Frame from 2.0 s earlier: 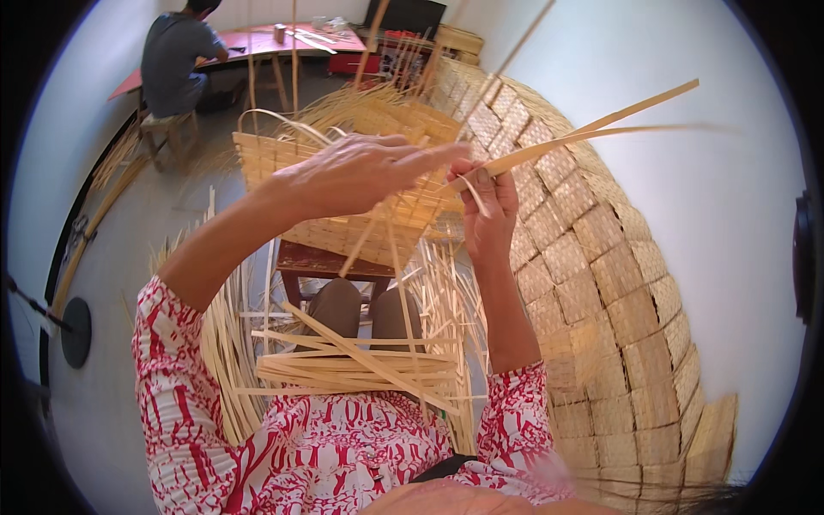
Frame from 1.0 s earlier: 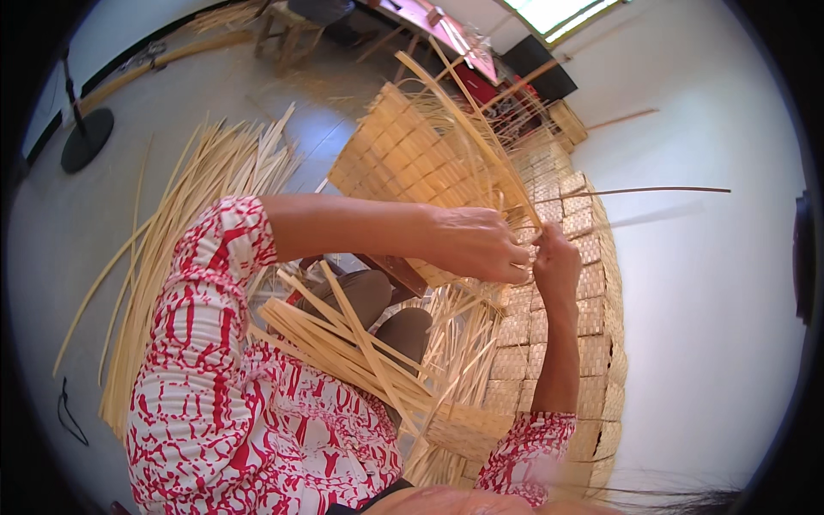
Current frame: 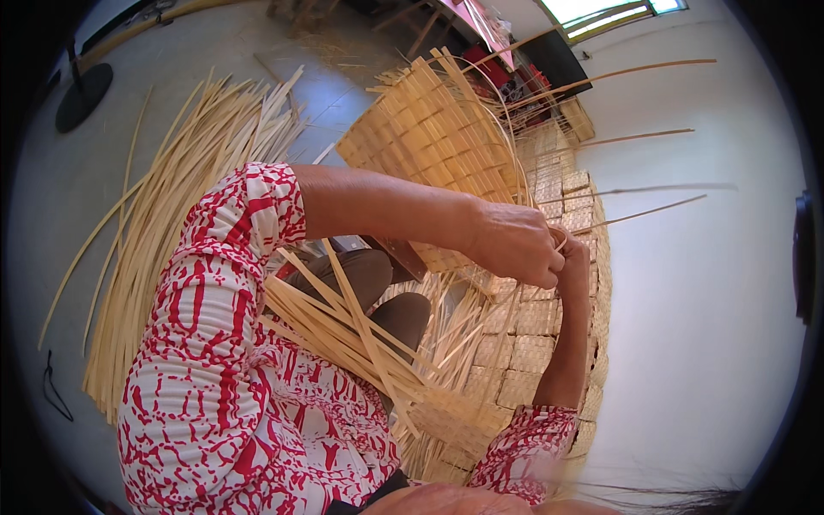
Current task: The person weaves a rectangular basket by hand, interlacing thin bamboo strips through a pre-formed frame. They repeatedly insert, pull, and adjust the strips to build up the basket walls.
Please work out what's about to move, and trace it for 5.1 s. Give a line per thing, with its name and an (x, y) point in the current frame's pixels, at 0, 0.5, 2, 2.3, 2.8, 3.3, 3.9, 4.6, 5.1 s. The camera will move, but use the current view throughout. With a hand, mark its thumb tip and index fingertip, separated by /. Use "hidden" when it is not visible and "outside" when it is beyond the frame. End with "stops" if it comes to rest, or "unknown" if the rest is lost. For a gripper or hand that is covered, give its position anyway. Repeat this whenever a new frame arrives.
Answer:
partly woven bamboo basket: (431, 161) (451, 188) (446, 185) (446, 185) (446, 185) (446, 185) (446, 185) (451, 190) (442, 189)
thin bamboo strip: (502, 142) (529, 150) (513, 166) (513, 166) (513, 166) (513, 166) (513, 166) (511, 174) (496, 169)
left hand: (527, 274)/(536, 271) (620, 197)/(630, 181) (409, 408)/(442, 394) (394, 405)/(421, 392) (434, 448)/(450, 448) (431, 460)/(441, 462) (446, 455)/(435, 457) (489, 141)/(513, 134) (499, 139)/(503, 138)
right hand: (550, 241)/(544, 231) (563, 245)/(562, 236) (420, 322)/(415, 318) (421, 294)/(416, 289) (423, 267)/(417, 260) (421, 264)/(414, 257) (410, 391)/(404, 389) (566, 324)/(567, 310) (559, 278)/(550, 261)

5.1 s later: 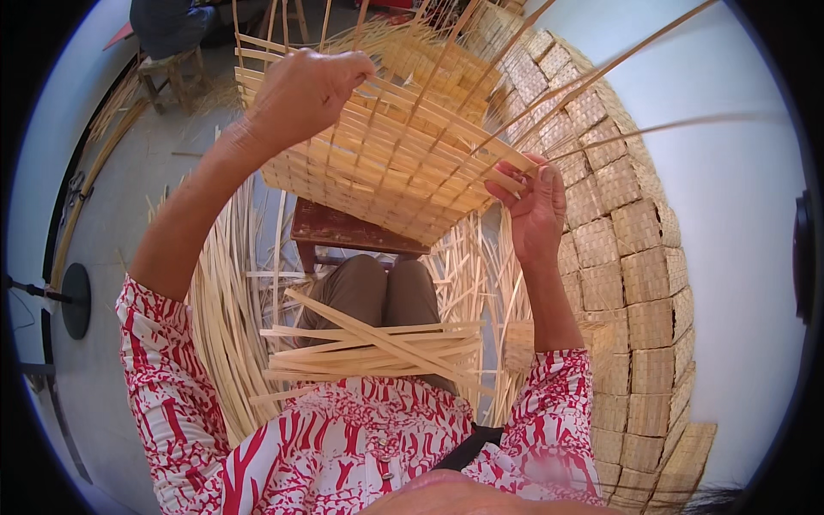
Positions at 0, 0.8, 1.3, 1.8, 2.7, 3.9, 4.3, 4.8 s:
partly woven bamboo basket: (380, 152) (381, 151) (378, 152) (383, 157) (383, 149) (365, 166) (360, 165) (359, 161)
thin bamboo strip: (406, 99) (396, 96) (398, 97) (401, 103) (401, 98) (387, 112) (377, 111) (418, 120)
left hand: (360, 77)/(367, 71) (363, 90)/(360, 92) (311, 86)/(322, 57) (315, 80)/(313, 82) (259, 58)/(266, 43) (215, 92)/(222, 83) (215, 87)/(212, 77) (421, 115)/(421, 109)
right hand: (549, 172)/(529, 157) (543, 171)/(533, 170) (551, 173)/(545, 166) (547, 180)/(540, 171) (558, 175)/(555, 166) (530, 159)/(521, 159) (531, 161)/(520, 156) (518, 158)/(505, 154)

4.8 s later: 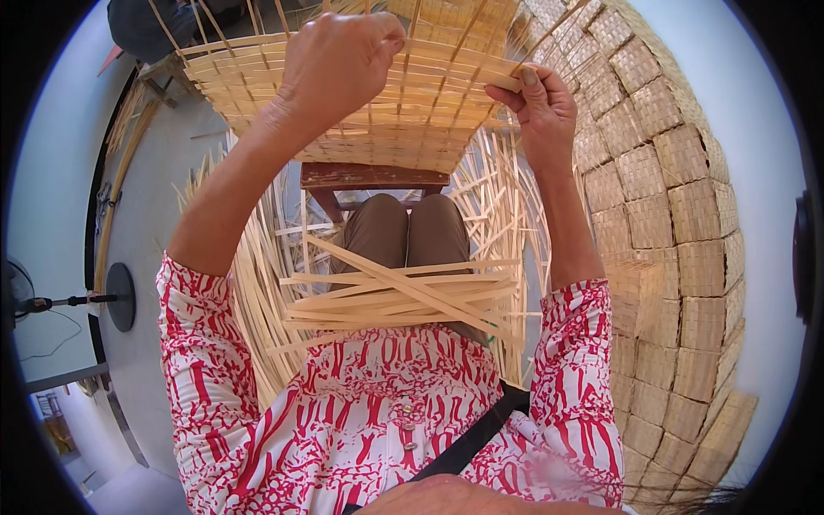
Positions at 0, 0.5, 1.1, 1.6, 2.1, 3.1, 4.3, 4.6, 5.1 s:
partly woven bamboo basket: (360, 103) (364, 101) (357, 96) (350, 95) (337, 96) (387, 99) (345, 99) (350, 112) (340, 98)
thin bamboo strip: (409, 48) (404, 42) (403, 33) (336, 28) (317, 28) (389, 22) hidden hidden hidden
left hand: (399, 39)/(400, 33) (397, 29)/(392, 34) (394, 26)/(386, 27) (461, 40)/(456, 16) (452, 36)/(444, 22) (273, 61)/(276, 25) (236, 101)/(237, 111) (238, 122)/(238, 137) (232, 139)/(235, 132)
right hand: (532, 73)/(516, 70) (537, 70)/(525, 61) (535, 59)/(525, 49) (524, 57)/(514, 51) (523, 53)/(512, 47) (564, 62)/(557, 54) (386, 46)/(386, 11) (390, 72)/(389, 42) (413, 75)/(411, 25)

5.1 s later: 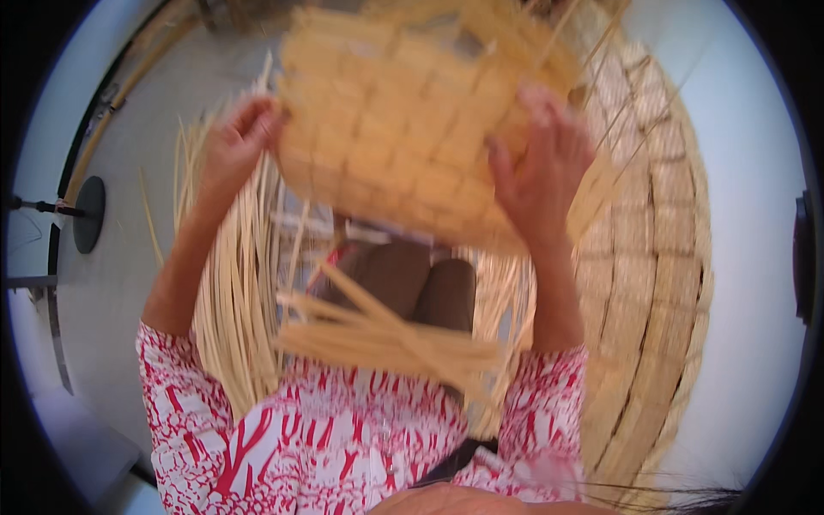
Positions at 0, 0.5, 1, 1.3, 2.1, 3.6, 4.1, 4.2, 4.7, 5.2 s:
partly woven bamboo basket: (412, 129) (432, 211) (458, 157) stops
long thin bamboo strip: hidden hidden hidden hidden (531, 298) (503, 324) (516, 312) (529, 307) (604, 322) (682, 292)
bunch of short bamboo strips: (389, 345) (389, 345) (389, 345) (384, 353) (382, 357) (371, 354) (367, 352) (369, 349) (385, 348) (381, 329)
left hand: (275, 118)/(279, 110) (297, 131)/(293, 107) (384, 307)/(421, 272) (355, 365)/(390, 327) (381, 360)/(376, 351) (381, 351)/(366, 344) (386, 350)/(369, 342) (385, 352)/(373, 342) (392, 354)/(387, 341) (441, 310)/(463, 279)
right hand: (495, 140)/(522, 94) (529, 221)/(549, 189) (519, 368)/(516, 364) (471, 377)/(466, 376) (481, 381)/(480, 372) (461, 405)/(461, 403) (462, 397)/(462, 394) (473, 388)/(475, 382) (591, 358)/(595, 350) (722, 307)/(726, 303)

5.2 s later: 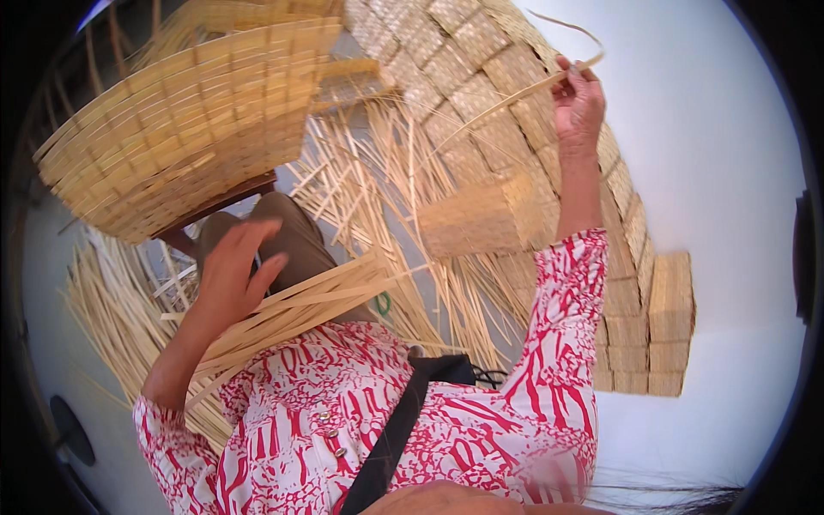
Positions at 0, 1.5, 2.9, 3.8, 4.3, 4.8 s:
partly woven bamboo basket: (193, 129) (189, 131) (167, 148) (161, 133) (150, 131) (130, 146)
long thin bamboo strip: (534, 89) (371, 123) (268, 95) (329, 95) (573, 120) (228, 3)
right hand: (576, 73)/(580, 67) (444, 96)/(430, 92) (274, 88)/(269, 84) (393, 78)/(385, 69) (607, 130)/(603, 124) (389, 5)/outside

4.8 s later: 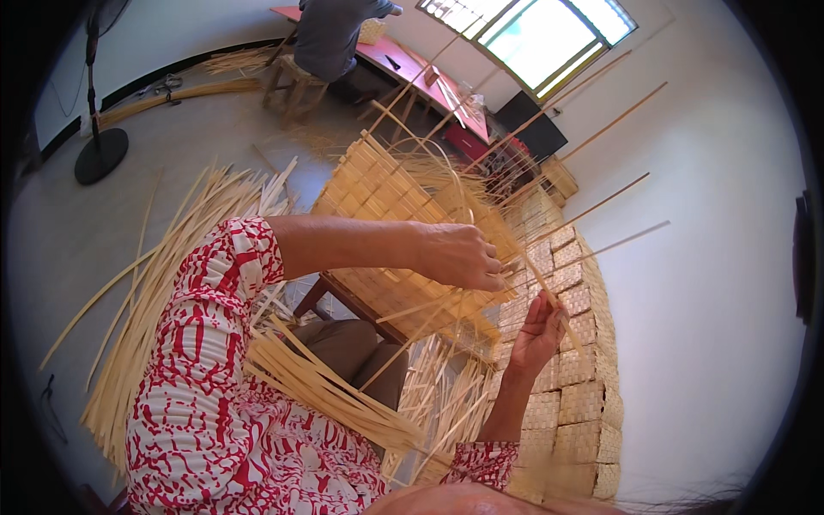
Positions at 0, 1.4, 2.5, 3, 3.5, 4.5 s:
partly woven bamboo basket: (406, 232) (404, 240) (418, 246) (410, 243) (414, 244) (430, 240)
long thin bamboo strip: (483, 219) (450, 212) (462, 232) (449, 214) (449, 214) (468, 229)
left hand: (474, 277)/(495, 279) (357, 119)/(356, 124) (424, 222)/(446, 204) (410, 216)/(435, 186) (399, 212)/(417, 173) (471, 266)/(506, 267)
right hand: (562, 312)/(557, 301) (539, 306)/(532, 295) (535, 309)/(533, 302) (537, 312)/(533, 304) (543, 317)/(538, 311) (522, 293)/(518, 285)

